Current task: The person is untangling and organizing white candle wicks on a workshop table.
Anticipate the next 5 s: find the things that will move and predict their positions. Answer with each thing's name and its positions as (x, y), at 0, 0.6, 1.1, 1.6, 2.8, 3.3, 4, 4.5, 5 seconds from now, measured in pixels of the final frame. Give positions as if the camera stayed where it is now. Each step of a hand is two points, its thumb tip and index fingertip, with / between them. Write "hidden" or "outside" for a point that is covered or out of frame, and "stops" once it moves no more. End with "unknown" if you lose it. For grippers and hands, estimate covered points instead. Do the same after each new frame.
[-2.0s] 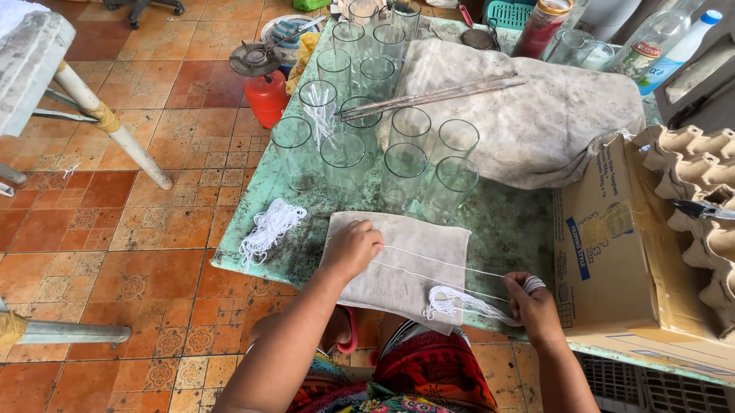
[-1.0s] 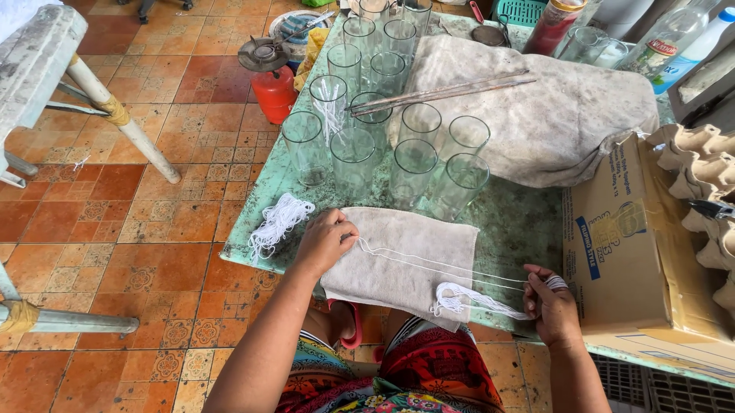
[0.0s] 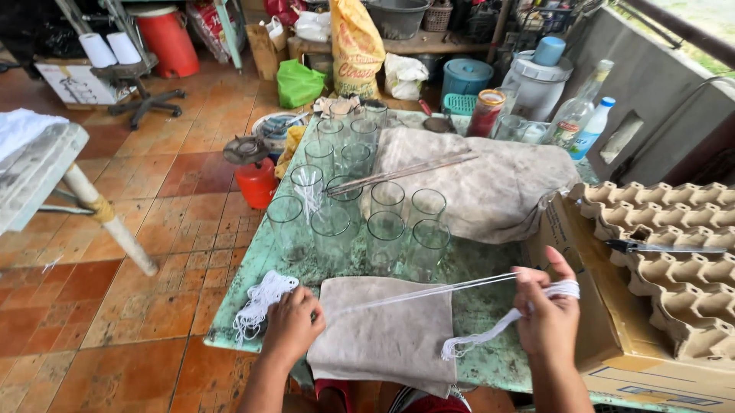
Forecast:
tangled pile of white wicks: (262, 301) (262, 301) (262, 301) (262, 301) (262, 301) (317, 281) (359, 305) (253, 286) (274, 298)
looped bundle of white wicks: (511, 318) (424, 327) (389, 363) (407, 323) (447, 315) (447, 305) (416, 311) (490, 348) (451, 339)
left hand: (320, 320)/(318, 319) (377, 328)/(381, 324) (389, 349)/(388, 349) (365, 331)/(366, 324) (338, 318)/(338, 316) (314, 293)/(302, 283) (351, 318)/(348, 300) (236, 296)/(238, 279) (399, 310)/(408, 292)
right hand: (520, 280)/(544, 254) (384, 326)/(398, 285) (373, 344)/(368, 340) (382, 321)/(377, 324) (464, 306)/(461, 294) (414, 309)/(408, 304) (383, 315)/(383, 316) (523, 304)/(520, 305) (432, 332)/(429, 332)

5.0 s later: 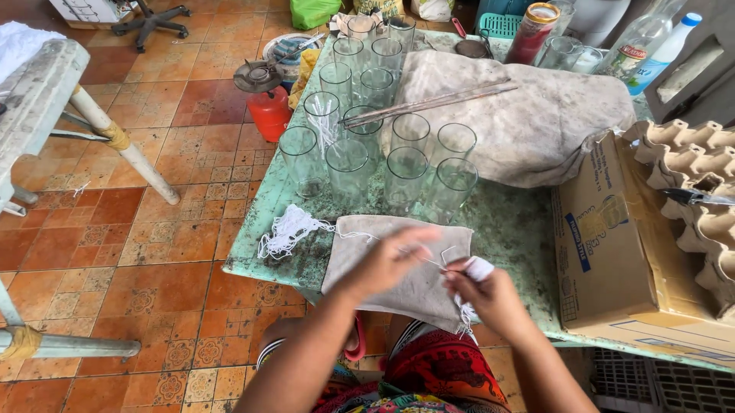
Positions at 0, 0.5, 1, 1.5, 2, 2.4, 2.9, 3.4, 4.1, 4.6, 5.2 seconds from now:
looped bundle of white wicks: (472, 285) (496, 314) (505, 317) (516, 303) (520, 301) (569, 276) (475, 266) (459, 273) (435, 274) (439, 272) (414, 289)
left hand: (421, 254)/(431, 236) (348, 247)/(345, 252) (386, 255)/(386, 253) (355, 262)/(352, 262) (353, 278)/(349, 277) (343, 267)/(342, 264) (387, 263)/(399, 246) (392, 275)/(395, 272) (390, 270)/(389, 267) (401, 275)/(399, 275) (400, 270)/(402, 268)
right hand: (453, 276)/(449, 275) (514, 272)/(511, 273) (531, 270)/(521, 262) (547, 262)/(542, 252) (545, 262)/(543, 248) (584, 240)/(610, 220) (433, 263)/(441, 232) (410, 272)/(424, 236) (404, 273)/(404, 273) (410, 270)/(408, 269) (402, 319)/(404, 314)

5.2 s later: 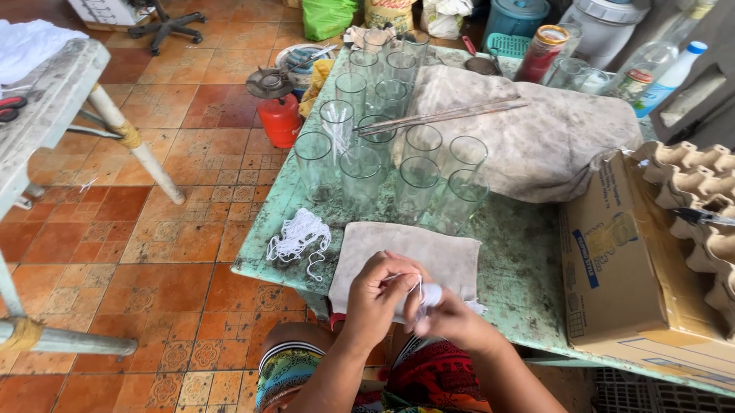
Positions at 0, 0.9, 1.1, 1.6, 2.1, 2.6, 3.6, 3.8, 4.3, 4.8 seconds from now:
looped bundle of white wicks: (428, 296) (443, 274) (445, 285) (459, 287) (456, 290) (472, 306) (479, 310) (479, 310) (488, 308) (488, 315)
left hand: (414, 276)/(416, 275) (333, 258)/(331, 258) (366, 254)/(366, 255) (373, 261)/(372, 255) (392, 259)/(388, 260) (343, 249)/(337, 243) (389, 261)/(381, 266) (394, 261)/(391, 263) (402, 261)/(405, 262) (394, 260)/(398, 258)
right hand: (416, 326)/(417, 321) (412, 283)/(405, 278) (391, 282)/(383, 271) (406, 270)/(405, 259) (401, 257)/(399, 261) (500, 264)/(498, 271) (503, 270)/(497, 275) (500, 270)/(496, 274) (515, 248)/(511, 252) (541, 273)/(536, 275)

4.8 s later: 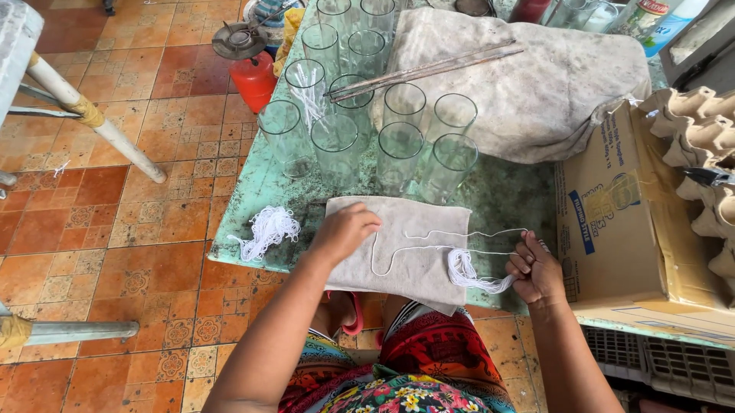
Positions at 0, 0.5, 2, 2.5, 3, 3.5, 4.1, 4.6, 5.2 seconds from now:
looped bundle of white wicks: (475, 279) (476, 279) (510, 252) (440, 236) (404, 283) (434, 250) (438, 248) (408, 267) (434, 253)
left hand: (376, 230)/(380, 227) (390, 222)/(391, 222) (328, 235)/(324, 228) (405, 243)/(409, 231) (409, 265)/(410, 262) (386, 250)/(385, 249) (386, 251)/(388, 254) (387, 247)/(390, 245) (412, 269)/(411, 272)
right hand: (530, 233)/(524, 235) (527, 235)/(520, 236) (527, 199)/(531, 199) (403, 237)/(402, 233) (392, 255)/(385, 256) (402, 242)/(400, 245) (394, 247)/(397, 250) (426, 238)/(421, 255) (464, 211)/(439, 173)

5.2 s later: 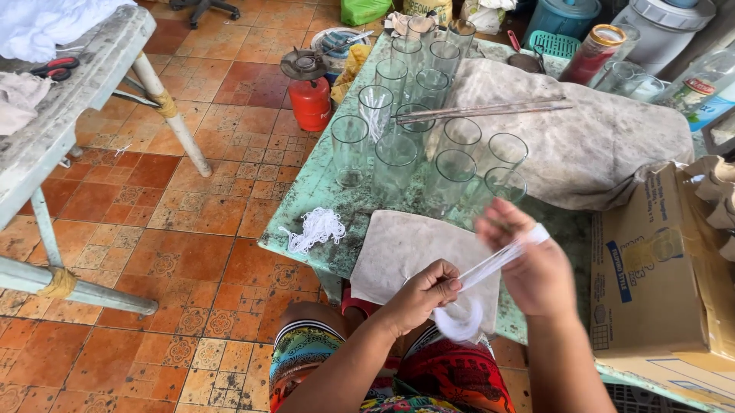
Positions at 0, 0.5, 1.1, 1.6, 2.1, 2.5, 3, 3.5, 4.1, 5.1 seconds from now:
tangled pile of white wicks: (317, 228) (329, 223) (429, 250) (321, 213) (313, 223) stops
looped bundle of white wicks: (488, 267) (595, 259) (496, 250) (530, 315) (519, 319) (519, 317) (517, 331) (524, 333) (539, 330) (592, 323)
left hand: (457, 284)/(456, 286) (340, 228)/(322, 214) (430, 259)/(428, 239) (320, 213)/(321, 205) (416, 225)/(422, 216) (463, 265)/(455, 274) (386, 247)/(381, 251) (428, 258)/(430, 254) (392, 240)/(388, 240) (377, 257)/(373, 256)
right hand: (525, 232)/(503, 196) (552, 252)/(566, 235) (471, 244)/(472, 250) (597, 275)/(591, 275) (525, 283)/(521, 280) (530, 272)/(527, 278) (540, 291)/(536, 293) (556, 292)/(551, 291) (600, 288)/(596, 279) (629, 285)/(637, 262)

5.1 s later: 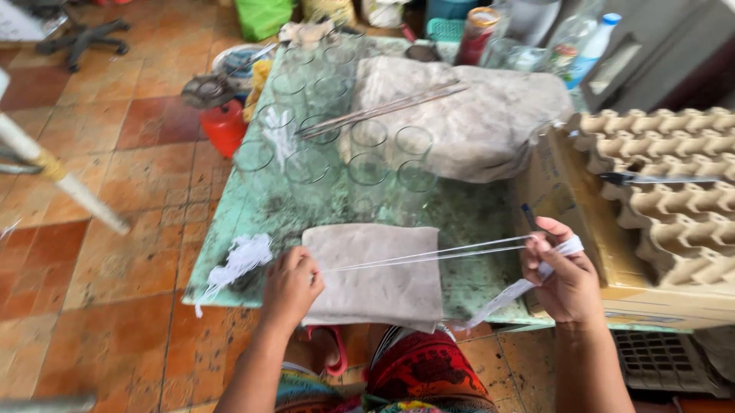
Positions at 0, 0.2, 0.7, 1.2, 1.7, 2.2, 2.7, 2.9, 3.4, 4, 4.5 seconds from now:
tangled pile of white wicks: (240, 259) (240, 259) (240, 259) (240, 259) (240, 259) (240, 259) (240, 259) (240, 259) (240, 259) (322, 245) (310, 246)
looped bundle of white wicks: (517, 288) (539, 276) (415, 260) (404, 259) (384, 285) (387, 291) (385, 285) (381, 284) (428, 277) (407, 252) (434, 290)
left hand: (314, 277)/(310, 277) (307, 269)/(307, 264) (369, 259)/(381, 240) (349, 266)/(349, 267) (349, 263)/(350, 259) (358, 272)/(358, 272) (357, 268)/(357, 270) (359, 270)/(361, 267) (326, 259)/(325, 253) (313, 254)/(314, 239) (296, 255)/(296, 236)
right hand: (537, 245)/(539, 223) (543, 230)/(559, 211) (374, 262)/(375, 237) (369, 255)/(371, 241) (363, 269)/(364, 271) (365, 264)/(368, 263) (381, 254)/(381, 262) (392, 247)/(389, 257) (443, 245)/(435, 228) (374, 260)/(372, 254) (450, 239)/(447, 235)

